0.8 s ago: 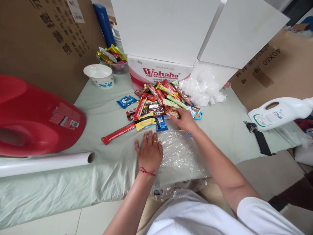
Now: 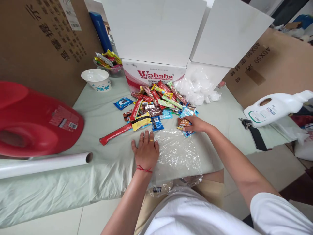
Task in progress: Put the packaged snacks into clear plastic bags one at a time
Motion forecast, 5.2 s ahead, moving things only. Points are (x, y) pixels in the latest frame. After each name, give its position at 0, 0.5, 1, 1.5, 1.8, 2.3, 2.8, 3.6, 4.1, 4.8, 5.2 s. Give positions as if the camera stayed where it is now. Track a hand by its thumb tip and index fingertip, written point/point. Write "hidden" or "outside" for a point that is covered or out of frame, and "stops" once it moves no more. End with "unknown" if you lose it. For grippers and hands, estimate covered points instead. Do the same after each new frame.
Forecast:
brown cookie snack packet: (184, 124) (183, 126) (194, 125) (176, 149) (168, 151) (170, 150) (175, 147) (169, 151) stops
right hand: (183, 130)/(181, 121) (185, 132)/(182, 121) (193, 130)/(193, 120) (177, 158)/(173, 141) (170, 159)/(165, 143) (170, 158)/(169, 143) (178, 153)/(173, 140) (171, 157)/(167, 144) (185, 145)/(185, 134) (219, 142)/(220, 148) (219, 142)/(220, 147)

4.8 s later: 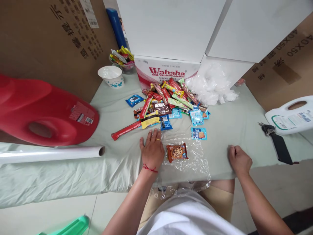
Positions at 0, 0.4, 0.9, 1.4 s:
right hand: (231, 147)/(232, 153) (231, 147)/(231, 153) (236, 149)/(235, 148) (236, 152)/(232, 152)

